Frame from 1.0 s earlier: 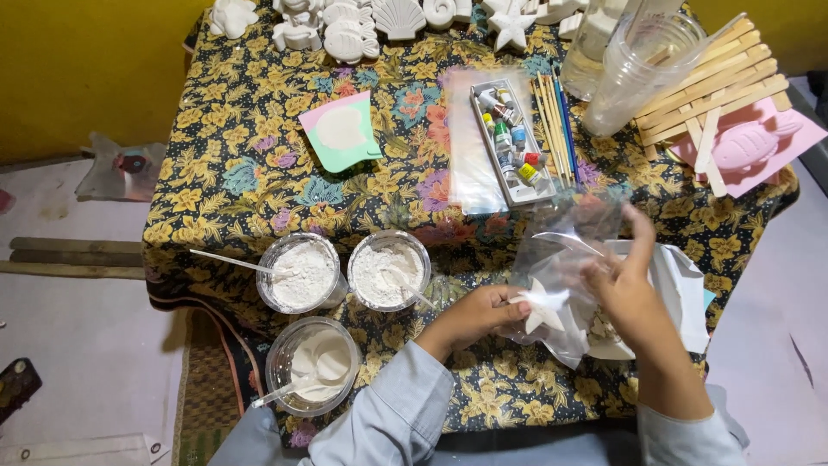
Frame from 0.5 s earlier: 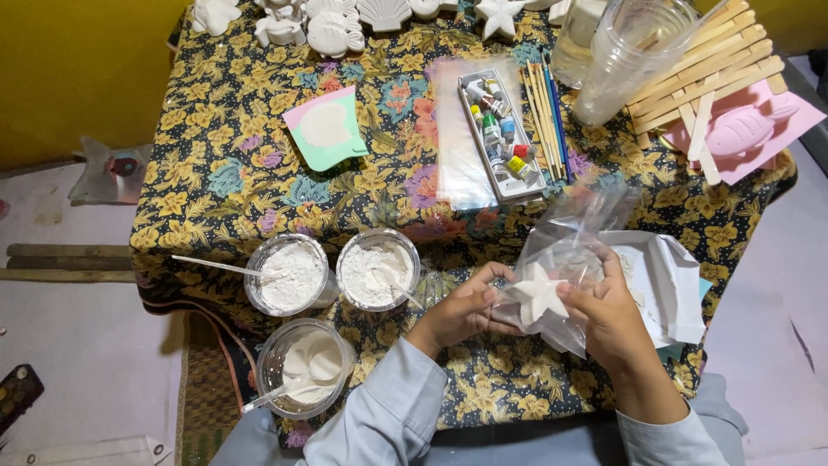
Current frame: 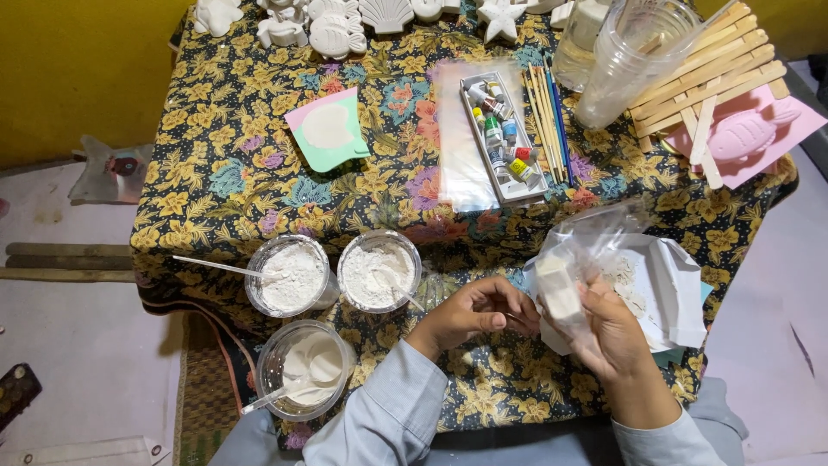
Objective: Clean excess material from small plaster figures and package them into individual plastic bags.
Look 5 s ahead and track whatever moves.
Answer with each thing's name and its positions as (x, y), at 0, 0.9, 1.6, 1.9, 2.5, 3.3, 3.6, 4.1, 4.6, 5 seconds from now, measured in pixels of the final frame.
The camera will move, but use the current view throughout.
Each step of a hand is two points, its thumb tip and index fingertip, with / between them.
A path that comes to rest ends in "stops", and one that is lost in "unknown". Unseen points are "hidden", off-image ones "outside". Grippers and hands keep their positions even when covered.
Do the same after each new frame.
white plaster starfish: (558, 289) (512, 289) (520, 304) (512, 294) (498, 309) (497, 306) (496, 303) (493, 300) (498, 310) (493, 307)
clear plastic bag: (580, 263) (541, 293) (541, 303) (557, 274) (538, 293) (536, 296) (534, 292) (535, 292) (542, 299) (534, 298)
paint tube with red cap: (527, 157) (527, 157) (527, 157) (527, 157) (527, 157) (527, 157) (524, 156) (690, 261) (592, 290) (581, 277)
left hand: (507, 323)/(519, 309) (482, 262)/(513, 254) (485, 260)/(528, 264) (473, 254)/(509, 247) (475, 255)/(509, 255) (469, 254)/(505, 250) (467, 253)/(500, 248) (462, 250)/(496, 247) (472, 254)/(508, 253) (472, 254)/(506, 252)
right hand: (575, 287)/(571, 261) (524, 297)/(528, 261) (547, 301)/(527, 273) (611, 269)/(602, 254) (632, 285)/(620, 266) (579, 182)/(572, 164) (535, 155)/(533, 146) (712, 269)/(719, 265) (624, 305)/(619, 289) (604, 291)/(610, 280)

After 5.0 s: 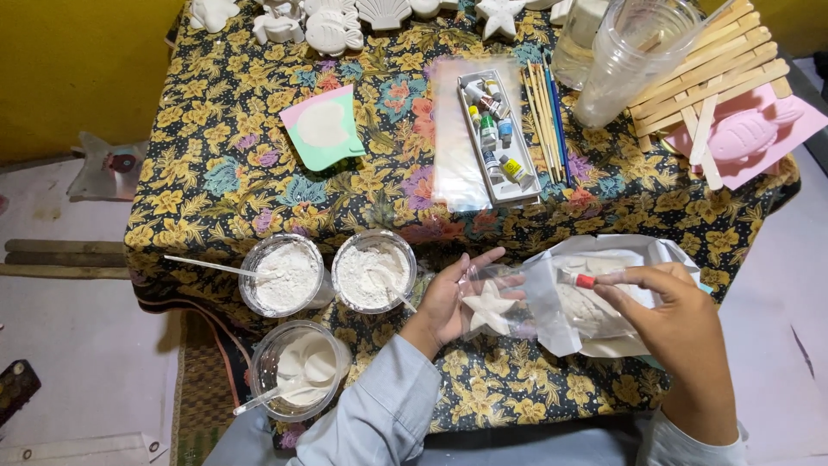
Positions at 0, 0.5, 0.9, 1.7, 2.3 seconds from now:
paint tube with red cap: (577, 278) (587, 280) (583, 286) (559, 288) (539, 300)
right hand: (600, 293)/(606, 282) (613, 283)/(617, 273) (606, 286)/(607, 278) (580, 292)/(581, 282) (592, 314)/(564, 313)

